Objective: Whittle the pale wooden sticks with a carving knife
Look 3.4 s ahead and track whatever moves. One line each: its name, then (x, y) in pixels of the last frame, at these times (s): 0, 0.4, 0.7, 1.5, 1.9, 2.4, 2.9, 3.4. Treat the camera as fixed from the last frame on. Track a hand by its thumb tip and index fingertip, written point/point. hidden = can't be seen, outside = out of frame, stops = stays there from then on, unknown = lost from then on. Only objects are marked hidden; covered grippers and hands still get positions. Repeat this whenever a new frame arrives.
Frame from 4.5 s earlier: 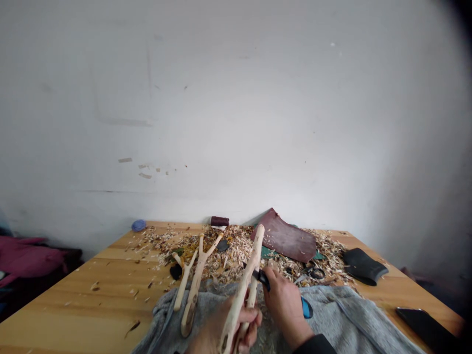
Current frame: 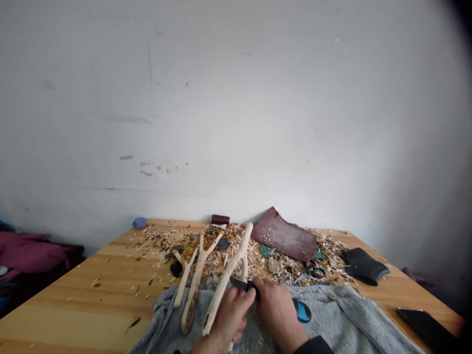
carving knife with blue and black handle: (269, 297) (270, 296) (271, 296) (269, 296) (271, 295) (287, 281) (268, 297) (268, 298)
right hand: (261, 292)/(254, 290) (262, 291)/(254, 290) (263, 289)/(255, 287) (261, 290)/(254, 289) (263, 287)/(256, 284) (278, 275)/(272, 267) (260, 294)/(254, 293) (260, 291)/(253, 292)

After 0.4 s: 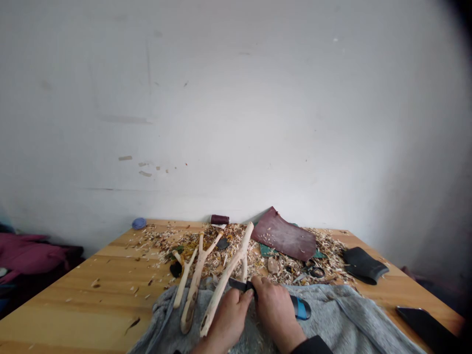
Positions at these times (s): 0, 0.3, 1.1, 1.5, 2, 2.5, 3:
carving knife with blue and black handle: (269, 296) (270, 295) (269, 296) (270, 294) (287, 281) (267, 296) (267, 297)
right hand: (261, 291)/(254, 289) (262, 289)/(254, 286) (261, 290)/(253, 288) (262, 287)/(255, 284) (278, 275)/(271, 266) (260, 293)/(253, 293) (260, 291)/(253, 291)

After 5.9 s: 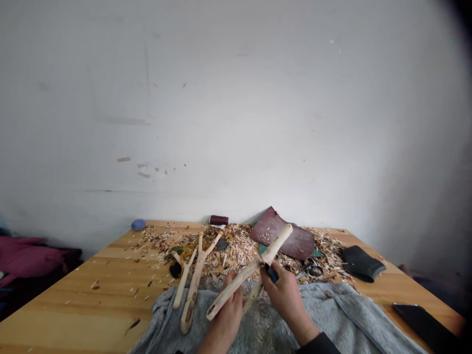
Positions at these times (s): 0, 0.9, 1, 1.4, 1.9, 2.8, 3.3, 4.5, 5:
large pale forked wooden stick: (252, 267) (229, 257) (224, 258) (235, 266) (234, 266) (235, 265) (231, 264) (239, 267) (230, 263)
carving knife with blue and black handle: (274, 276) (277, 273) (275, 288) (273, 295) (282, 284) (283, 284) (269, 296) (284, 283) (269, 297)
left hand: (251, 286)/(253, 286) (248, 284)/(248, 288) (245, 281)/(243, 287) (254, 288)/(248, 298) (254, 290)/(250, 302) (256, 298)/(247, 305) (253, 299)/(242, 303) (260, 309)/(249, 311) (253, 293)/(245, 299)
right hand: (262, 267)/(262, 275) (266, 263)/(267, 276) (265, 278)/(264, 282) (265, 291)/(258, 290) (274, 279)/(267, 277) (272, 279)/(268, 277) (262, 292)/(256, 293) (272, 276)/(271, 276) (262, 292)/(256, 295)

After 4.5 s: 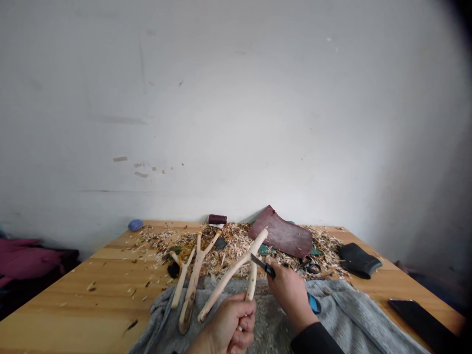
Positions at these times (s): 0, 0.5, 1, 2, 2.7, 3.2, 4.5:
large pale forked wooden stick: (237, 266) (228, 263) (231, 263) (238, 271) (239, 272) (240, 274) (243, 276)
carving knife with blue and black handle: (282, 281) (267, 295) (274, 289) (273, 297) (273, 295) stops
left hand: (258, 308)/(247, 310) (251, 292)/(243, 298) (252, 291)/(246, 303) (250, 302)/(246, 310) (249, 301)/(245, 305) (249, 303)/(246, 306) (252, 305)/(248, 308)
right hand: (271, 275)/(269, 274) (261, 291)/(255, 293) (266, 283)/(261, 284) (262, 290)/(255, 292) (264, 287)/(257, 290) stops

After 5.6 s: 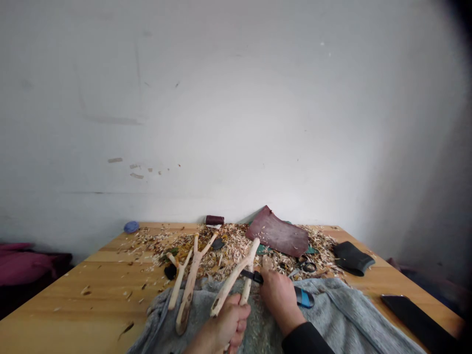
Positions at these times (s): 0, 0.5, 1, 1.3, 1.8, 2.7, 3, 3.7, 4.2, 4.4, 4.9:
large pale forked wooden stick: (237, 272) (237, 269) (233, 269) (241, 278) (231, 268) (228, 261) (223, 260) (222, 262) (222, 260) (224, 263) (234, 267)
carving knife with blue and black handle: (276, 286) (279, 277) (281, 278) (273, 283) (277, 283) (271, 287) (265, 290) (262, 296) (274, 285) (262, 296) (264, 296)
left hand: (252, 304)/(245, 312) (254, 307)/(247, 311) (249, 300)/(245, 310) (255, 306)/(249, 317) (248, 288)/(246, 292) (249, 290)/(243, 297) (245, 293)/(240, 297) (245, 303)/(238, 311) (245, 297)/(243, 298) (244, 299)/(238, 304) (248, 295)/(236, 306)
right hand: (268, 278)/(262, 279) (274, 270)/(265, 265) (273, 274)/(267, 268) (260, 279)/(259, 274) (268, 276)/(265, 267) (267, 278)/(260, 278) (258, 287)/(254, 286) (258, 291)/(250, 293) (267, 279)/(263, 275) (253, 294)/(248, 294) (257, 290)/(251, 293)

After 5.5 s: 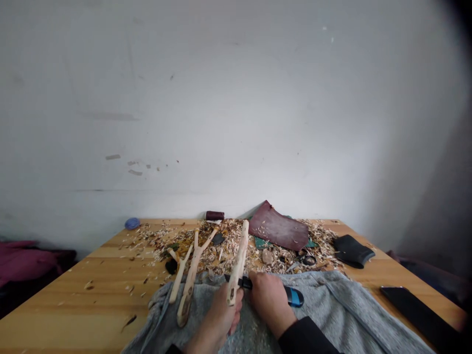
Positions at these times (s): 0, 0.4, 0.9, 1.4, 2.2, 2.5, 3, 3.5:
large pale forked wooden stick: (240, 261) (241, 259) (237, 259) (235, 257) (231, 256) (232, 255) (234, 256) hidden

